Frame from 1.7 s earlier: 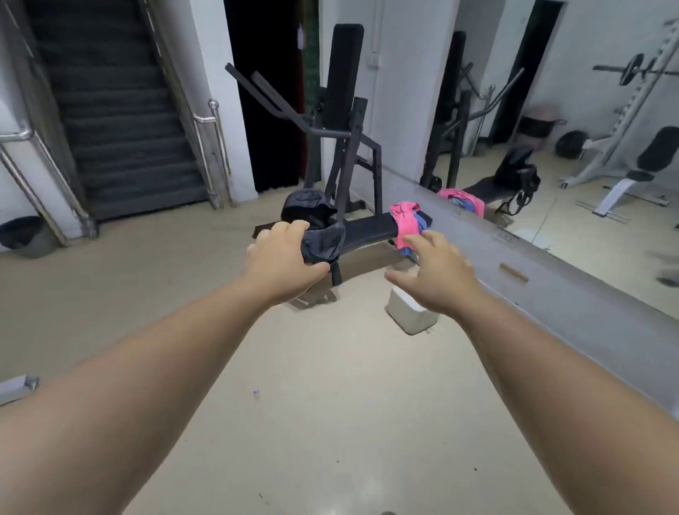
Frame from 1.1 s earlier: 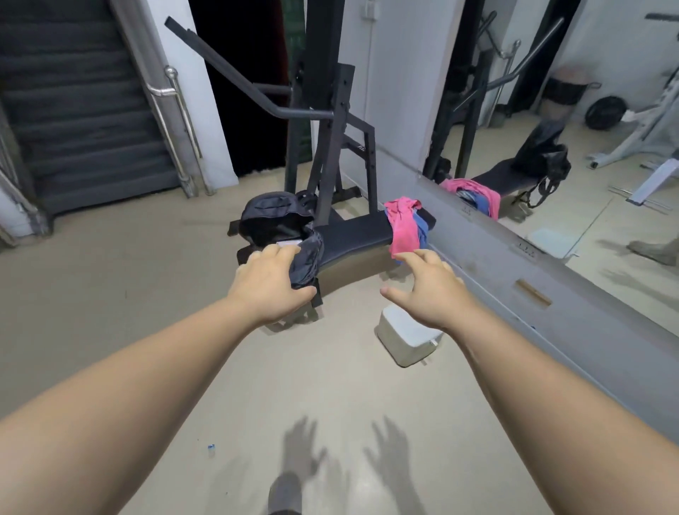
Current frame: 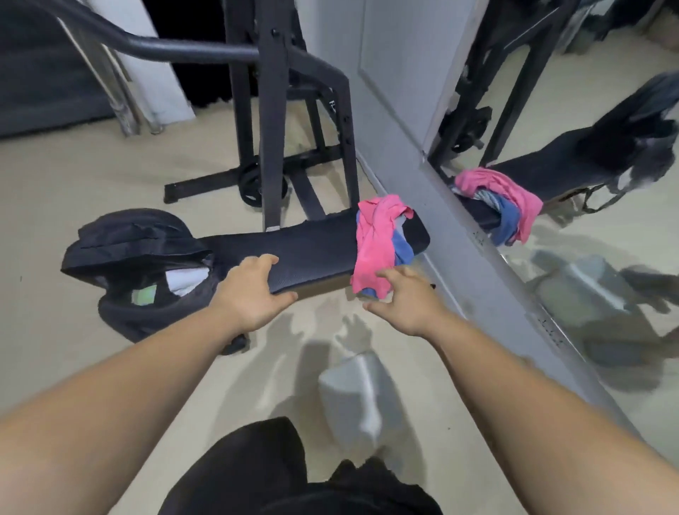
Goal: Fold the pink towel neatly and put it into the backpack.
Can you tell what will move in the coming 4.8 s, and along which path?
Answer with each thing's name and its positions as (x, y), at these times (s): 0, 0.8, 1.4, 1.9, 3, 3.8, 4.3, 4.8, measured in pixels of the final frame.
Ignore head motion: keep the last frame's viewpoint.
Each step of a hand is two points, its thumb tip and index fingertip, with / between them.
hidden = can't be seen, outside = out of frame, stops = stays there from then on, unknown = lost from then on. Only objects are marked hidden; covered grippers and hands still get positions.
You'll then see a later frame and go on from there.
pink towel: (376, 242) (376, 242) (378, 237) (374, 231) (301, 277) (302, 254) (304, 253) (293, 255)
left hand: (297, 293)/(275, 260) (307, 213)/(297, 208) (337, 235)/(333, 227) (340, 234)/(337, 217) (257, 255)/(252, 265) (262, 228)/(251, 228) (307, 248)/(292, 236) (268, 255)/(255, 249)
right hand: (365, 302)/(378, 276) (349, 221)/(358, 215) (368, 229)/(375, 228) (350, 221)/(346, 219) (343, 256)/(350, 253) (322, 213)/(327, 203) (318, 238)/(324, 222) (297, 248)/(296, 232)

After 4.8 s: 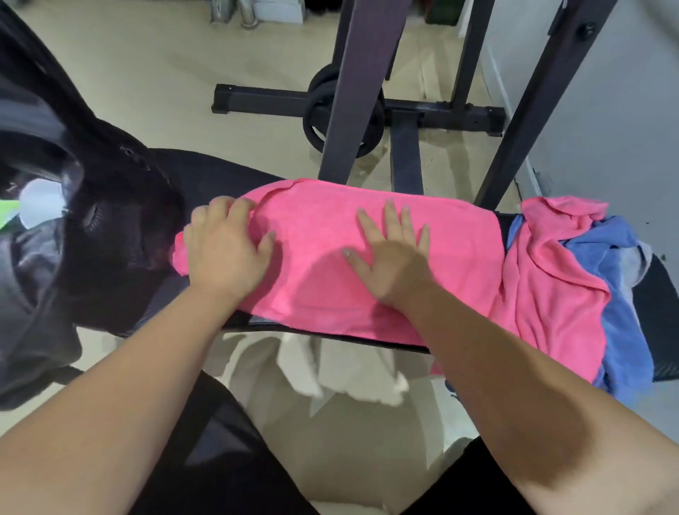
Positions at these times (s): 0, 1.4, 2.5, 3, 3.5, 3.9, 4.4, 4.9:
pink towel: (334, 255) (365, 268) (343, 256) (370, 267) (372, 264) (379, 256) (379, 262) (305, 254)
left hand: (270, 235)/(248, 208) (277, 259)/(270, 269) (279, 283)/(280, 252) (333, 318)/(341, 298) (355, 338)/(357, 328) (416, 328)/(393, 308) (353, 278)/(326, 231) (273, 270)/(249, 223)
right hand: (346, 246)/(361, 208) (320, 227)/(303, 221) (342, 154)/(321, 126) (368, 217)/(368, 204) (384, 217)/(379, 206) (399, 190)/(398, 200) (370, 256)/(398, 219) (313, 239)/(336, 205)

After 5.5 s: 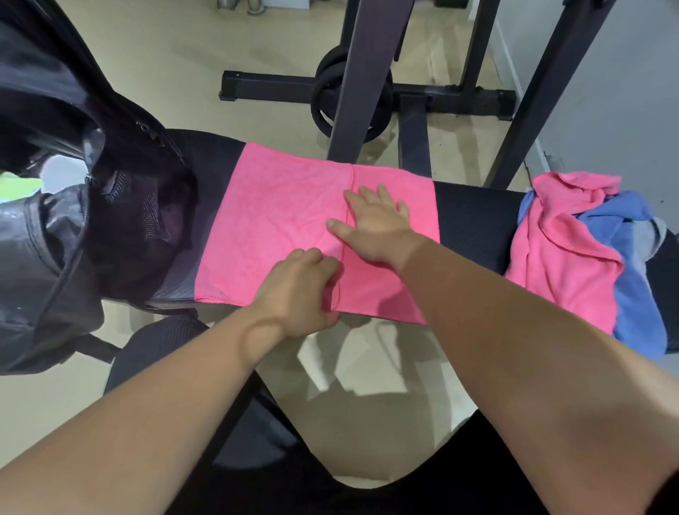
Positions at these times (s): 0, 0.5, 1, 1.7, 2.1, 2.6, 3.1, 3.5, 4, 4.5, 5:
pink towel: (320, 231) (317, 230) (317, 229) (347, 234) (356, 233) (356, 235) (370, 266) (368, 272) (369, 286) (369, 284) (371, 252)
left hand: (336, 315)/(327, 287) (310, 293)/(321, 284) (315, 275)/(318, 268) (411, 301)/(408, 299) (421, 306)/(423, 309) (378, 261)/(359, 229) (374, 290)/(349, 268) (353, 271)/(327, 225) (304, 237)/(307, 238) (300, 232)/(300, 235) (305, 157)/(310, 159)
right hand: (331, 219)/(347, 190) (321, 222)/(343, 185) (334, 201)/(343, 165) (414, 226)/(428, 178) (421, 223)/(443, 172) (386, 232)/(407, 191) (389, 285)/(407, 258) (388, 264)/(404, 223) (437, 246)/(428, 222) (436, 240)/(431, 241) (451, 170)/(442, 173)

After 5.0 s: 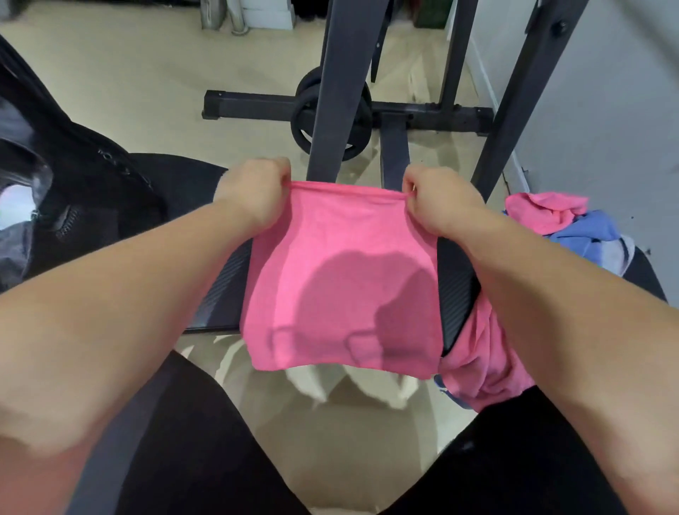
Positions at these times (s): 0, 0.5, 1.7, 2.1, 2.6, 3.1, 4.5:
pink towel: (344, 276) (353, 268) (353, 283) (355, 282) (354, 285) (353, 286) (399, 290)
left hand: (275, 183)/(280, 184) (276, 222)/(284, 219) (328, 277)/(300, 240) (333, 292)/(300, 243) (291, 280)/(265, 285) (289, 282)/(273, 271) (419, 310)/(397, 254)
right hand: (421, 193)/(412, 196) (425, 218)/(419, 212) (345, 275)/(359, 236) (370, 265)/(390, 228) (331, 284)/(356, 238) (330, 285)/(359, 241) (433, 301)/(427, 277)

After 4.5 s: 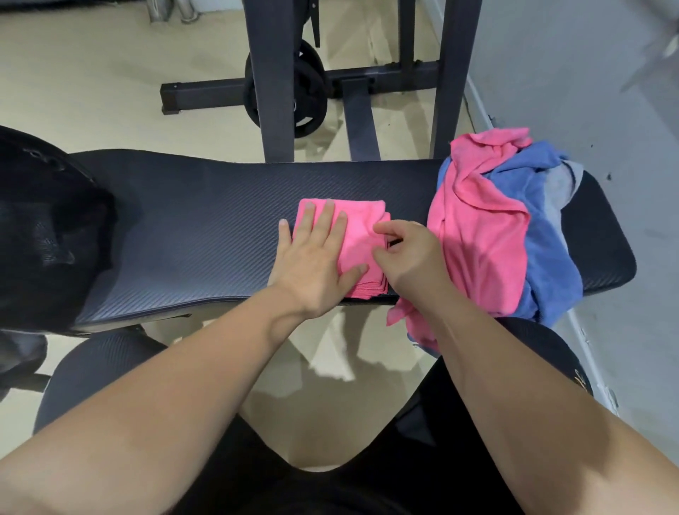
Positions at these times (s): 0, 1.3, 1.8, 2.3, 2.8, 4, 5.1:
pink towel: (345, 246) (324, 259) (326, 259) (316, 225) (312, 229) (285, 258) outside
black backpack: (45, 234) (45, 234) (45, 234) (45, 234) (45, 234) (45, 234) outside
left hand: (363, 262)/(339, 211) (298, 285)/(291, 225) (310, 267)/(297, 230) (292, 219)/(295, 204) (314, 264)/(296, 210) (273, 276)/(265, 252) outside
right hand: (380, 252)/(373, 230) (333, 248)/(328, 181) (344, 264)/(339, 217) (319, 232)/(321, 190) (307, 228)/(326, 187) (294, 271)/(293, 243) outside

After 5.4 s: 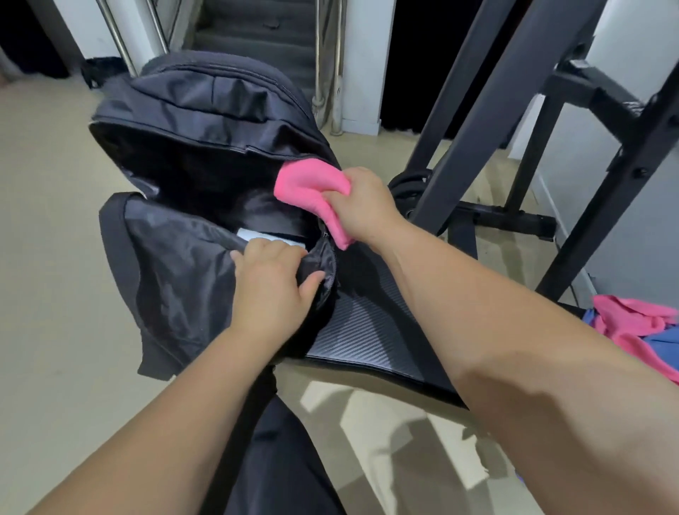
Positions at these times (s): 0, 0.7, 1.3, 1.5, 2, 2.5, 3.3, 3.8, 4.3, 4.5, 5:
pink towel: (314, 193) (553, 220) (521, 267) (473, 301) (441, 335) (442, 338) (459, 330) (495, 339) stops
black backpack: (217, 207) (457, 260) (451, 270) (454, 279) (453, 289) (448, 297) (440, 297) (450, 288) (406, 268) (354, 251) (233, 209)
left hand: (318, 274)/(298, 266) (484, 361)/(479, 336) (478, 413)/(484, 351) (454, 414)/(479, 369) (450, 437)/(481, 383) (449, 431)/(478, 387) (472, 418)/(481, 373) (501, 429)/(512, 369) (457, 389)/(453, 339) (387, 353)/(384, 309) (250, 290)/(230, 261)
right hand: (331, 195)/(336, 202) (564, 223)/(566, 236) (543, 290)/(542, 264) (478, 305)/(476, 273) (444, 325)/(441, 300) (438, 339)/(414, 320) (500, 375)/(479, 359) (557, 333)/(582, 293) (471, 282)/(504, 243) (407, 268)/(439, 221) (268, 220)/(304, 193)

